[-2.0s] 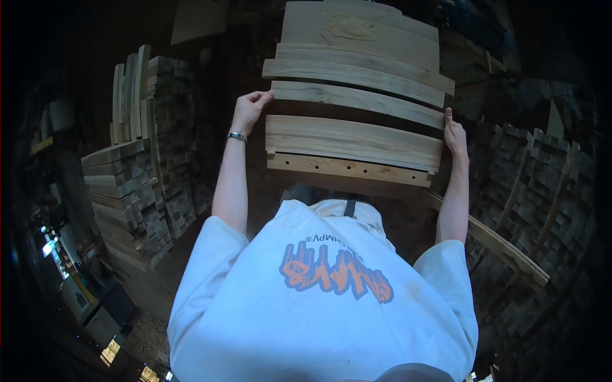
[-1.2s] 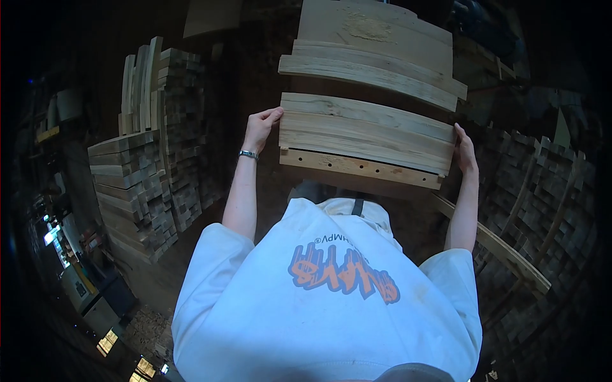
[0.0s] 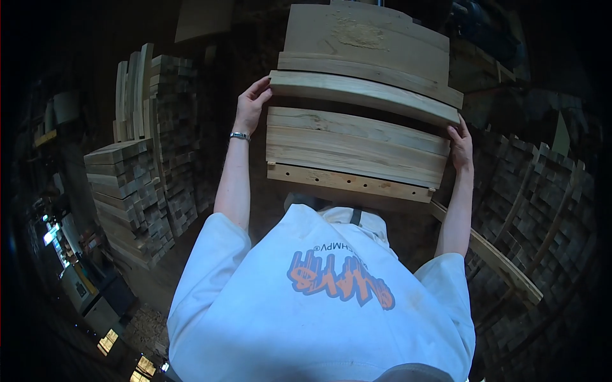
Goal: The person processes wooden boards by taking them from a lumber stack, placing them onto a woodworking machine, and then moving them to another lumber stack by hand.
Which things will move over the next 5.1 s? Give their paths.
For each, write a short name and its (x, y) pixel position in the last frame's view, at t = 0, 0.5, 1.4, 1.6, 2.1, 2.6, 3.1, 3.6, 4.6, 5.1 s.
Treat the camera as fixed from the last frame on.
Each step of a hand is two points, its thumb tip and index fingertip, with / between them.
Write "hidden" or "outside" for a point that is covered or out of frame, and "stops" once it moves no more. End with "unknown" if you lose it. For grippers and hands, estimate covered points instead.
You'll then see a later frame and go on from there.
wooden sliding saw carriage: (361, 100) (361, 100) (361, 100) (361, 100) (361, 100) (361, 100) (367, 75) outside outside outside
bundle of wooden boards: (357, 154) (357, 154) (357, 154) (357, 154) (357, 154) (357, 154) (363, 106) (377, 1) outside outside
pale knotted wooden board: (360, 126) (360, 126) (360, 126) (360, 126) (360, 126) (360, 126) (364, 100) (376, 0) outside outside
light wooden board: (366, 92) (360, 107) (362, 107) (362, 107) (362, 107) (362, 107) (365, 84) outside outside outside
pair of tan wooden boards: (372, 72) (372, 72) (372, 72) (369, 72) (366, 90) (366, 92) (366, 67) outside outside outside
left hand: (270, 87)/(271, 77) (266, 103)/(271, 102) (254, 79)/(261, 81) (276, 62)/(279, 65) (269, 86)/(272, 83) (275, 83)/(256, 72) (381, 76)/(377, 57) outside outside outside
right hand: (451, 124)/(453, 112) (451, 123)/(447, 121) (458, 110)/(447, 113) (452, 95)/(454, 94) (449, 117)/(443, 114) (394, 150)/(424, 131) (347, 142)/(363, 126) (363, 24)/(375, 13) outside outside

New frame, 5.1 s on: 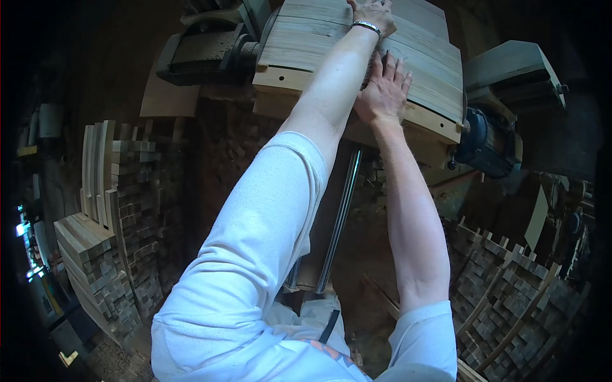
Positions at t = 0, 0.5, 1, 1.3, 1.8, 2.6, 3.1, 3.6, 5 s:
wooden sliding saw carriage: (363, 40) (361, 96) (328, 237) (318, 259) stops
bundle of wooden boards: (363, 46) (358, 120) (321, 269) (317, 281) (313, 300) (296, 287) (137, 309) (67, 277) (86, 211)
pale knotted wooden board: (365, 41) (360, 113) (321, 267) (316, 284) (316, 299) hidden hidden hidden hidden
light wooden board: (367, 29) (364, 94) (326, 251) (320, 269) (317, 283) hidden hidden hidden hidden
pair of tan wooden boards: (369, 14) (373, 79) (322, 265) (313, 296) (316, 297) hidden hidden hidden hidden
left hand: (385, 18)/(384, 4) (382, 74)/(381, 59) (342, 255)/(348, 232) (330, 301)/(338, 280) (312, 310)/(348, 279) (289, 324)/(307, 264) (114, 373)/(95, 328) (55, 315)/(52, 288) (55, 255)/(52, 253)
right hand: (353, 75)/(384, 50) (326, 161)/(371, 128) (292, 310)/(328, 295) (391, 298)/(414, 289) (318, 336)/(331, 328) (327, 329)/(324, 308) (190, 338)/(183, 300) (75, 277)/(75, 254) (73, 213)/(83, 218)

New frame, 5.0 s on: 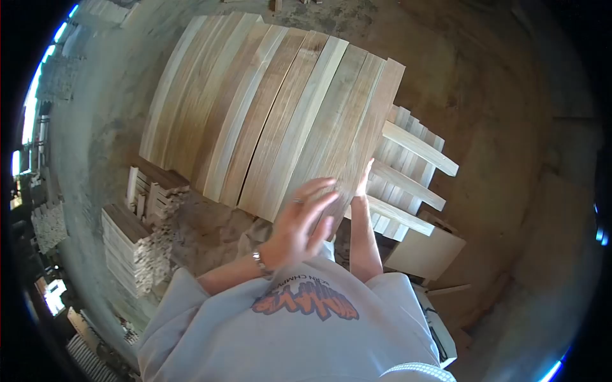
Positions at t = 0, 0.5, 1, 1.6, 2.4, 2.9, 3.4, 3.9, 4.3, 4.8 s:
bundle of wooden boards: (361, 143) (296, 190) hidden hidden hidden hidden hidden hidden hidden hidden
bundle of mixed-grain boards: (172, 180) (172, 180) (172, 180) (133, 223) (144, 221) (137, 232) (128, 279) (199, 362) (251, 375) (265, 361)
left hand: (328, 218)/(335, 193) (154, 244)/(146, 235) (121, 244)/(118, 241) (132, 233)/(125, 233) (148, 248)/(143, 249) (143, 264)/(138, 264) (132, 294)/(128, 306) (188, 371)/(187, 381) outside (274, 368)/(283, 370)
right hand: (373, 156)/(355, 148) (289, 157)/(329, 107) (129, 219)/(137, 224) (155, 220)/(163, 221) (157, 225)/(166, 225) (152, 227)/(161, 225) (129, 269)/(136, 267) (188, 358)/(204, 358) (240, 372)/(259, 362) (249, 364)/(254, 345)

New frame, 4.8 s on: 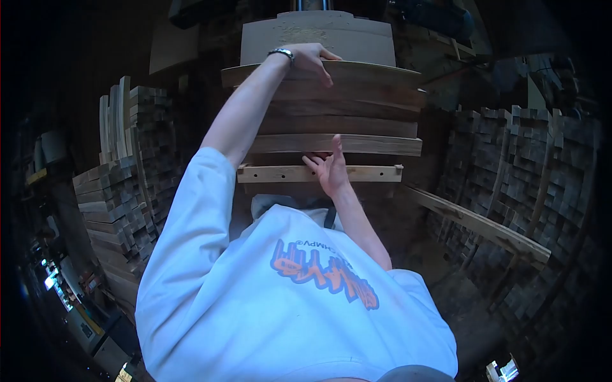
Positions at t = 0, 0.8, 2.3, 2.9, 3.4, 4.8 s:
bundle of mixed-grain boards: (325, 107) (317, 146) stops
dark-streaked wooden board: hidden (327, 100) (327, 100) (317, 105) (319, 119) (318, 122)
tan wooden board: hidden (325, 86) (325, 86) (325, 86) (325, 86) (318, 104)
left hand: (328, 82)/(346, 63) (231, 152)/(233, 147) (233, 148)/(236, 145) (231, 112)/(233, 111) (233, 130)/(237, 126) (228, 110)/(237, 110)
right hand: (339, 138)/(322, 138) (404, 150)/(401, 147) (401, 142)/(399, 140) (401, 114)/(404, 113) (404, 128)/(398, 122) (405, 93)/(396, 98)

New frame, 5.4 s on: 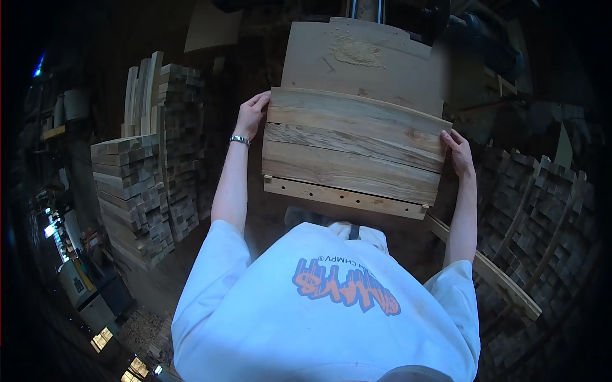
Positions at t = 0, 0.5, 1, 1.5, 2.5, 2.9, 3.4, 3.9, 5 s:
wooden sliding saw carriage: (357, 116) (357, 116) (357, 116) (355, 119) outside outside outside outside (347, 104)
bundle of mixed-grain boards: (351, 169) (351, 169) (351, 169) (354, 141) (373, 4) outside outside (369, 4) (352, 142)
dark-streaked wooden board: (355, 142) (355, 142) (355, 142) (352, 144) (373, 1) outside outside outside hidden
tan wooden board: (358, 124) (358, 124) (358, 124) (354, 128) outside outside outside outside (357, 118)
pale wooden board: (361, 105) (363, 108) (358, 107) (352, 117) outside outside outside outside (354, 103)
left hand: (266, 93)/(273, 93) (270, 99)/(273, 99) (270, 100)/(275, 101) (361, 121)/(358, 100) outside outside outside outside (345, 145)/(374, 97)
right hand: (444, 132)/(439, 127) (443, 131)/(440, 129) (443, 130)/(436, 127) (332, 185)/(354, 169) (357, 22)/(374, 9) (359, 5)/outside outside (351, 23)/(378, 4) (356, 177)/(375, 147)

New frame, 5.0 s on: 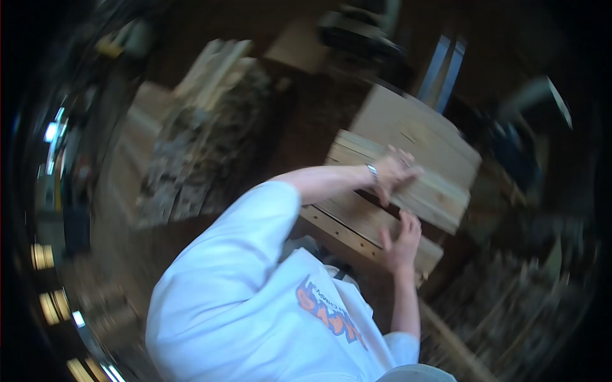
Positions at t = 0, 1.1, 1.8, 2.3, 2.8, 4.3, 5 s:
bundle of mixed-grain boards: (387, 201) (199, 105) (184, 68) (173, 89) (173, 90) hidden hidden
bundle of pale boards: hidden hidden hidden hidden hidden (255, 353) (259, 333)
left hand: (382, 201)/(420, 171) (140, 139)/(161, 111) (161, 56)/(163, 70) (166, 80)/(158, 80) (139, 129)/(130, 131) (257, 349)/(256, 359) (254, 330)/(264, 342)
right hand: (384, 228)/(409, 209) (218, 116)/(225, 113) (187, 74)/(191, 84) (180, 82)/(181, 97) (158, 71)/(165, 71) (266, 336)/(273, 329) (263, 327)/(270, 320)

